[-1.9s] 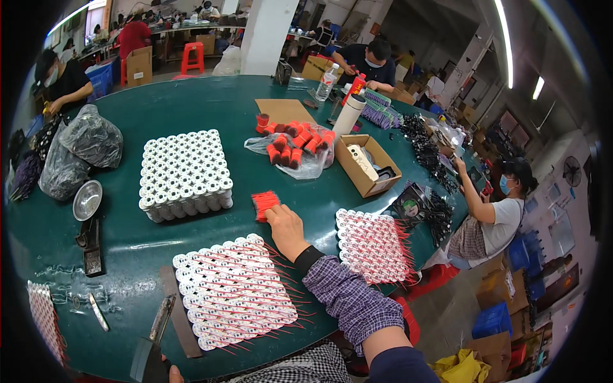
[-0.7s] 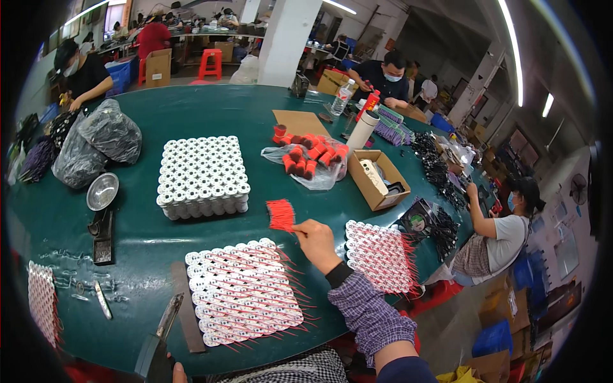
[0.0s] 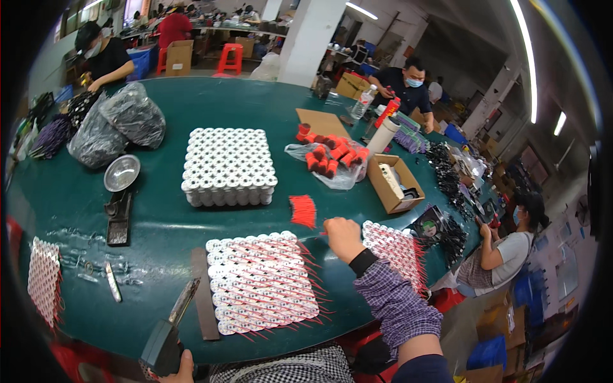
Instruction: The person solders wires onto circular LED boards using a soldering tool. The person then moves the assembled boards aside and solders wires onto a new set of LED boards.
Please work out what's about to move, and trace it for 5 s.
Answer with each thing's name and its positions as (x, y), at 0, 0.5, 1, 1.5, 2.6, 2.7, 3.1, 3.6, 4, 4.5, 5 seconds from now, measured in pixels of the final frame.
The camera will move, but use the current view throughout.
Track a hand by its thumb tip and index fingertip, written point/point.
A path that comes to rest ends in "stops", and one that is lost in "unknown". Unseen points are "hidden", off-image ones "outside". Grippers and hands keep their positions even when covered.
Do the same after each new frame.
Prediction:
dark green soldering gun: (164, 342) (125, 324) (146, 277) (185, 278) (179, 286) (179, 286) (184, 287) (186, 287) (176, 291) (184, 294) (189, 296)
small bunch of red wires: (321, 235) (281, 239) (231, 242) (227, 246) (224, 246) (223, 248) (220, 251) (220, 251) (221, 251) (226, 259) (226, 260)
left hand: (185, 348)/(170, 336) (154, 342)/(131, 320) (171, 300)/(156, 280) (193, 293)/(187, 288) (189, 300)/(181, 289) (188, 300)/(181, 289) (192, 302)/(186, 295) (192, 302)/(186, 297) (185, 303)/(179, 295) (191, 308)/(185, 299) (196, 310)/(191, 306)
right hand: (331, 232)/(329, 231) (326, 231)/(325, 232) (238, 244)/(233, 242) (239, 251)/(232, 243) (236, 252)/(229, 241) (235, 255)/(228, 243) (233, 258)/(225, 247) (231, 258)/(225, 248) (232, 257)/(226, 248) (239, 267)/(230, 255) (240, 265)/(230, 257)

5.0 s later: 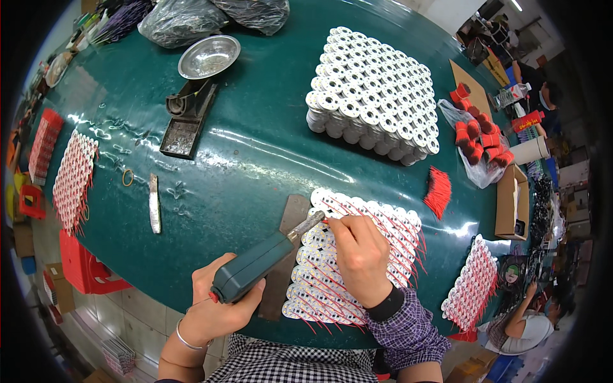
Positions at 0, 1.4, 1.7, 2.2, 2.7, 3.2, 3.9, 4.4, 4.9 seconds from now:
dark green soldering gun: (260, 260) (227, 253) (228, 258) (245, 264) (253, 261) (243, 268) (252, 277) (254, 278) (238, 282)
small bunch of red wires: (327, 221) (315, 229) (318, 229) (319, 227) (320, 224) (318, 224) (324, 239) (323, 238) (317, 242)
left hand: (262, 282)/(258, 275) (236, 277)/(224, 253) (234, 282)/(224, 265) (254, 287)/(248, 275) (255, 284)/(250, 276) (251, 287)/(246, 276) (256, 297)/(252, 288) (254, 298)/(250, 291) (245, 300)/(239, 287)
right hand: (341, 233)/(335, 221) (324, 239)/(321, 232) (327, 238)/(324, 233) (331, 239)/(328, 229) (334, 238)/(328, 226) (333, 240)/(328, 226) (339, 254)/(334, 240) (337, 253)/(334, 240) (333, 255)/(328, 245)

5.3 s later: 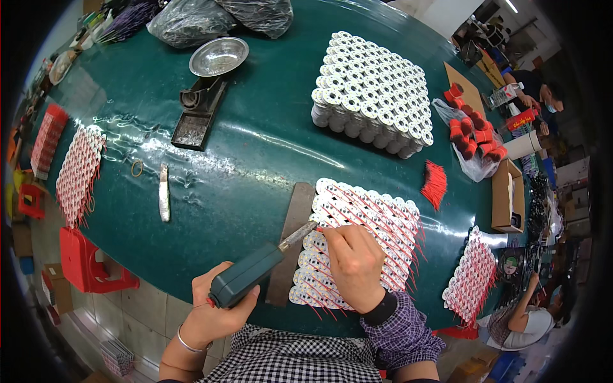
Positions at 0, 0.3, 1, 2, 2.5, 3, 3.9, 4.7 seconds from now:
dark green soldering gun: (253, 269) (257, 265) (223, 268) (254, 280) (235, 283) (205, 279) (185, 291) (226, 295)
LED board panel with red wires: (353, 247) (353, 247) (353, 247) (353, 247) (353, 247) (353, 247) (415, 253) (473, 276)
small bunch of red wires: (320, 230) (325, 225) (320, 239) (324, 241) (328, 241) (428, 194) hidden hidden
left hand: (256, 288)/(251, 281) (257, 284)/(251, 278) (237, 287)/(227, 270) (258, 299)/(253, 291) (250, 304)/(242, 288) (228, 303)/(211, 279) (213, 312)/(191, 288) (252, 315)/(232, 294)
right hand: (332, 244)/(328, 231) (335, 241)/(332, 228) (328, 252)/(326, 241) (333, 255)/(330, 245) (337, 253)/(333, 244) (430, 198)/(431, 195) (465, 240)/(472, 223) (442, 202)/(444, 196)

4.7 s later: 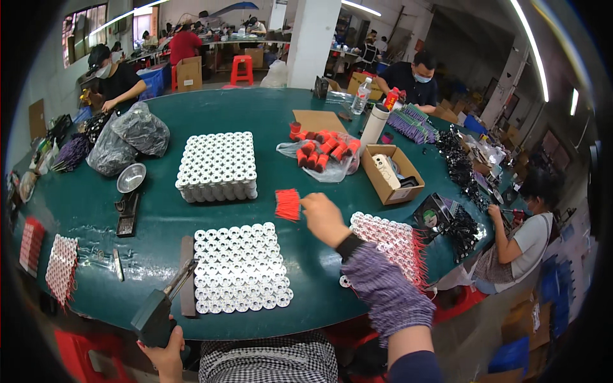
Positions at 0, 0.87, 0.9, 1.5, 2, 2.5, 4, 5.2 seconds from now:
dark green soldering gun: (155, 312) (153, 333) (153, 333) (159, 332) (183, 329) (203, 324) (221, 338) (242, 336)
small bunch of red wires: hidden (288, 197) (287, 197) (289, 201) (291, 241) (295, 294) (285, 306) (288, 303)
left hand: (177, 328)/(160, 313) (177, 345)/(162, 335) (177, 345)/(161, 335) (180, 342)/(165, 330) (203, 346)/(184, 327) (222, 346)/(211, 325) (234, 350)/(227, 341) (247, 348)/(244, 338)
right hand: (306, 214)/(304, 208) (290, 204)/(290, 204) (290, 204)/(289, 204) (291, 205)/(289, 205) (322, 260)/(319, 260) (304, 297)/(299, 292) (297, 312)/(291, 302) (301, 312)/(294, 300)

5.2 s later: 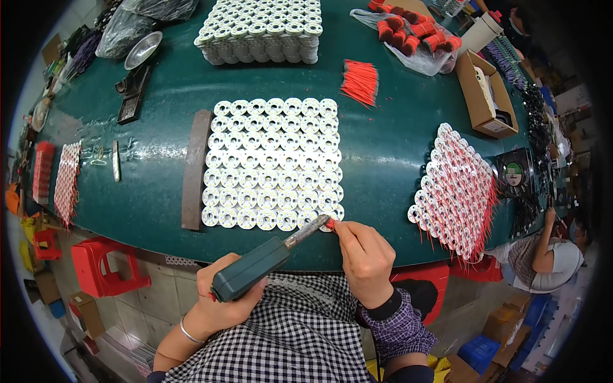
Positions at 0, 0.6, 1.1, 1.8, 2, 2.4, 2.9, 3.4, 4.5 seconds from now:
dark green soldering gun: (259, 263) (240, 257) (253, 255) (244, 260) (250, 256) (259, 251) (250, 256) (248, 241) (246, 237)
small bunch of red wires: (331, 223) (330, 213) (327, 211) (329, 210) (334, 206) (332, 206) (332, 206) (328, 192) (327, 192)
left hand: (263, 281)/(261, 268) (251, 275)/(247, 262) (260, 271)/(256, 258) (255, 274)/(251, 262) (258, 271)/(254, 256) (264, 265)/(261, 253) (260, 270)/(257, 260) (257, 260)/(252, 241) (255, 254)/(252, 240)
right hand: (345, 240)/(342, 223) (345, 224)/(341, 211) (341, 225)/(338, 208) (342, 222)/(339, 205) (345, 219)/(343, 203) (345, 219)/(343, 204) (345, 219)/(343, 204) (341, 206)/(339, 190) (343, 207)/(338, 189)

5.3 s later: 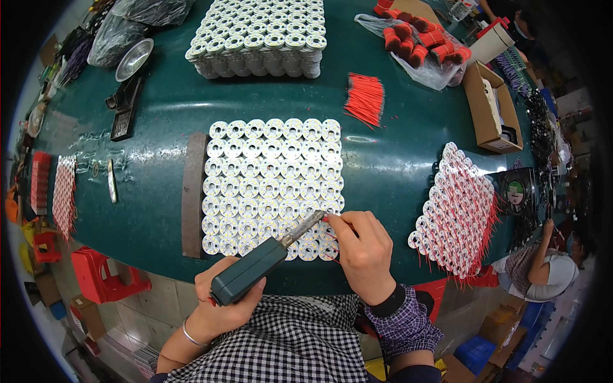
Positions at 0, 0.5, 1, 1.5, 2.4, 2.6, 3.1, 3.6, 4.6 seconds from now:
dark green soldering gun: (257, 264) (247, 264) (261, 257) (257, 259) (256, 244) (259, 244) (247, 249) (262, 239) (213, 279)
small bunch of red wires: (327, 218) (332, 217) (335, 212) (334, 211) (329, 199) (329, 198) (329, 198) (333, 194) (338, 192)
left hand: (262, 281)/(260, 270) (257, 282)/(254, 265) (267, 276)/(264, 264) (266, 278)/(263, 267) (264, 264)/(261, 248) (267, 264)/(264, 249) (259, 268)/(255, 250) (269, 260)/(267, 247) (231, 288)/(214, 261)
right hand: (340, 233)/(335, 216) (346, 227)/(341, 216) (348, 225)/(346, 213) (346, 225)/(344, 213) (343, 212)/(338, 199) (343, 212)/(338, 200) (343, 214)/(341, 199) (345, 209)/(343, 194) (352, 204)/(348, 190)

